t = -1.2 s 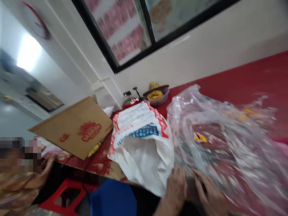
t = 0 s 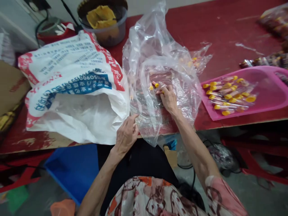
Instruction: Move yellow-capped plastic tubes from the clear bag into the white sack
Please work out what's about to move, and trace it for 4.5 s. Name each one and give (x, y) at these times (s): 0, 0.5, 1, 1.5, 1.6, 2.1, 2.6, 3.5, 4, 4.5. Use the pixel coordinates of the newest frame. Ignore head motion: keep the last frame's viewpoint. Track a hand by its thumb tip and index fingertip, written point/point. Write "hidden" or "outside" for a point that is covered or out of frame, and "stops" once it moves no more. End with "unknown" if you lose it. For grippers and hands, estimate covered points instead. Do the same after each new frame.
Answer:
yellow-capped plastic tube: hidden hidden (102, 120) (100, 125) (100, 126) (98, 131) (113, 136) (120, 132) (123, 130) (123, 134)
yellow-capped plastic tube: (158, 91) (139, 118) (132, 124) (133, 123) (133, 124) (131, 120) (129, 126) (135, 123) (130, 119) (129, 124)
yellow-capped plastic tube: (155, 85) (155, 85) (155, 85) (155, 85) (155, 85) (155, 85) (155, 85) (155, 85) (160, 82) (143, 108)
left hand: (134, 124)/(138, 115) (132, 127)/(136, 127) (98, 114)/(96, 114) (92, 108)/(88, 100) (93, 105)/(88, 98) (103, 118)/(105, 116) (120, 122)/(123, 122) (135, 124)/(134, 125) (130, 116)/(127, 117) (129, 120)/(125, 120)
right hand: (161, 91)/(158, 91) (137, 117)/(136, 113) (134, 125)/(131, 123) (136, 125)/(131, 122) (136, 125)/(131, 122) (133, 122)/(130, 120) (130, 127)/(131, 126) (163, 107)/(158, 105) (156, 81)/(157, 82) (142, 107)/(141, 108)

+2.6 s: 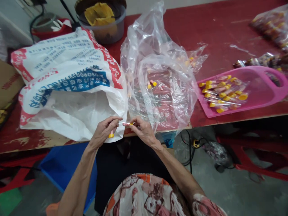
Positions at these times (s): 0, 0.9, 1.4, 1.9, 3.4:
yellow-capped plastic tube: (111, 134) (118, 130) (121, 127) (121, 132) hidden
yellow-capped plastic tube: (127, 124) (133, 121) (128, 117) (127, 122) hidden
yellow-capped plastic tube: (153, 83) (153, 83) (157, 81) (141, 106) hidden
left hand: (118, 120)/(121, 120) (133, 122)/(132, 123) (128, 114)/(125, 115) (127, 118)/(123, 118) (167, 92)/(162, 85)
right hand: (128, 125)/(129, 123) (160, 105)/(156, 103) (154, 80)/(154, 81) (140, 105)/(139, 107) unknown

